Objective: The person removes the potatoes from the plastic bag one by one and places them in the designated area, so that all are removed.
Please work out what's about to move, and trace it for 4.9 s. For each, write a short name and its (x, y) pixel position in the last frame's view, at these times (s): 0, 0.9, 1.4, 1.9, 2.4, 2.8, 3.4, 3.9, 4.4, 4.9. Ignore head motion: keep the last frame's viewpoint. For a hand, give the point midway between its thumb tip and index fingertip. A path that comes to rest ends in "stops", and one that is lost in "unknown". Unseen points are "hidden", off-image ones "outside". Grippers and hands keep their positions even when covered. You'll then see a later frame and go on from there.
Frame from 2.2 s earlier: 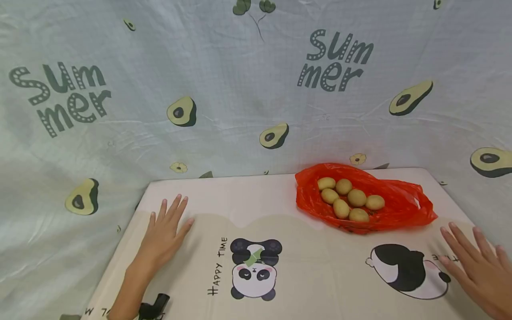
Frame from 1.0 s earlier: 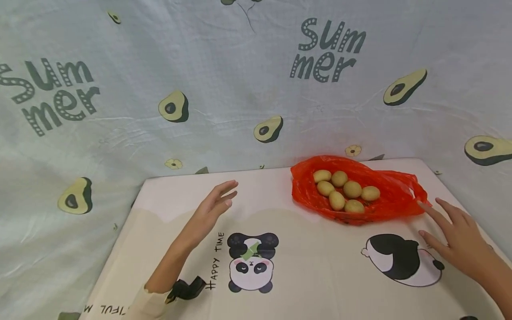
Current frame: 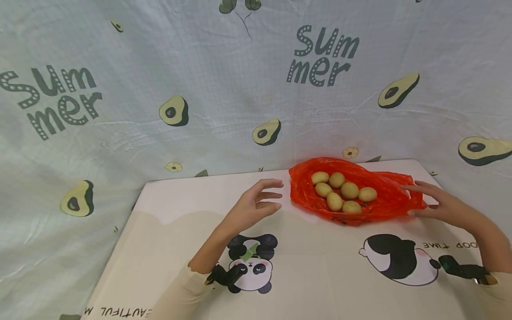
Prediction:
small yellow potato: (334, 202) (334, 202) (334, 202) (334, 202) (334, 202) (334, 202) (334, 202) (334, 202) (333, 198) (325, 191)
left hand: (278, 194) (305, 193) (313, 191) (318, 193) (323, 192) (331, 192) (337, 199) (333, 205) (333, 202) (327, 193)
right hand: (403, 202) (396, 191) (393, 194) (391, 197) stops

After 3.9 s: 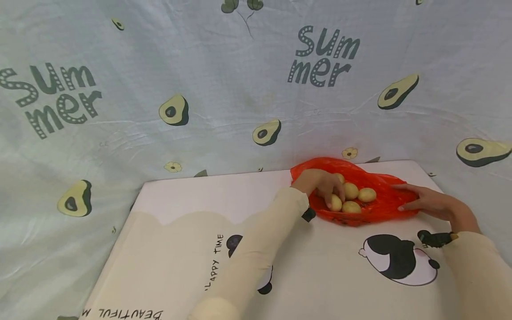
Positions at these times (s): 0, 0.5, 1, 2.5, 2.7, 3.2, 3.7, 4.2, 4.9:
small yellow potato: (334, 203) (333, 199) (325, 192) (274, 195) (268, 196) (250, 198) (233, 195) (221, 194) (213, 193)
left hand: (333, 205) (333, 203) (327, 194) (275, 197) (269, 199) (252, 200) (235, 197) (222, 195) (213, 193)

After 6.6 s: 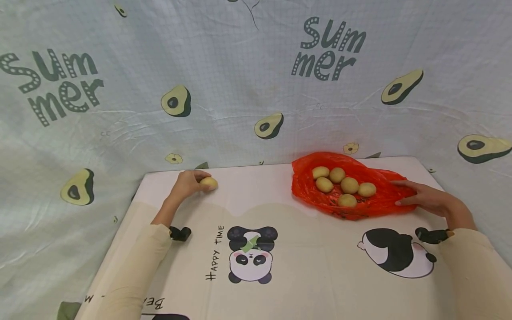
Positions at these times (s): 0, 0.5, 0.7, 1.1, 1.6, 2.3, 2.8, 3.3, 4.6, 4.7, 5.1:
left hand: (208, 181) (206, 180) (202, 181) (216, 181) (243, 183) (263, 186) (279, 183) (300, 184) (338, 190) (339, 191) (353, 202)

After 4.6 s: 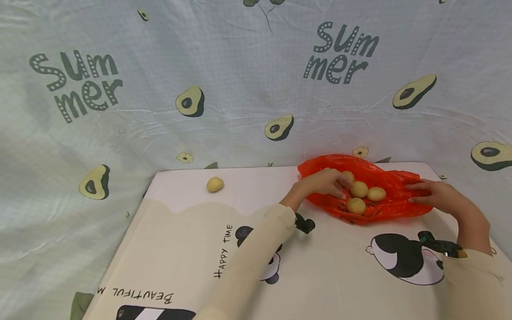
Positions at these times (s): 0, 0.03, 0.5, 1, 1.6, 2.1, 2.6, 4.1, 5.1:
small yellow potato: (356, 206) (356, 206) (358, 206) (361, 205) (357, 197) (358, 194) (351, 193) (293, 184) (278, 181)
left hand: (347, 193) (348, 194) (363, 205) (365, 206) (360, 199) (360, 197) (355, 195) (295, 185) (279, 182)

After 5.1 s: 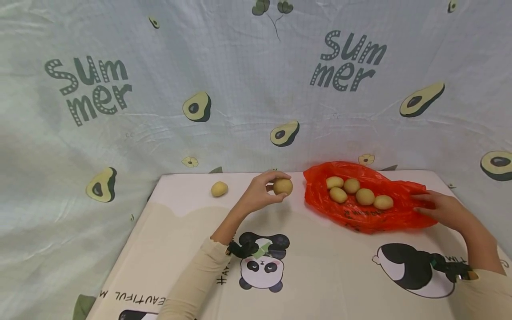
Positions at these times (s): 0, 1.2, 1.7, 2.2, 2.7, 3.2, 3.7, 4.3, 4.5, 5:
small yellow potato: (282, 187) (267, 186) (248, 185) (242, 184) (236, 184) (234, 183) (238, 188) stops
left hand: (285, 187) (271, 188) (252, 187) (245, 187) (238, 186) (236, 186) (239, 189) (248, 183) (258, 185) (282, 190)

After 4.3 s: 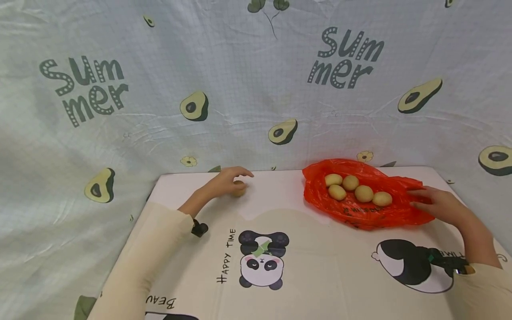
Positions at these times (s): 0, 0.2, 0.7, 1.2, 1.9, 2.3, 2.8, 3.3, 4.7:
left hand: (247, 181) (256, 183) (281, 189) (297, 188) (321, 187) (331, 187) (336, 184) (342, 180) (350, 184)

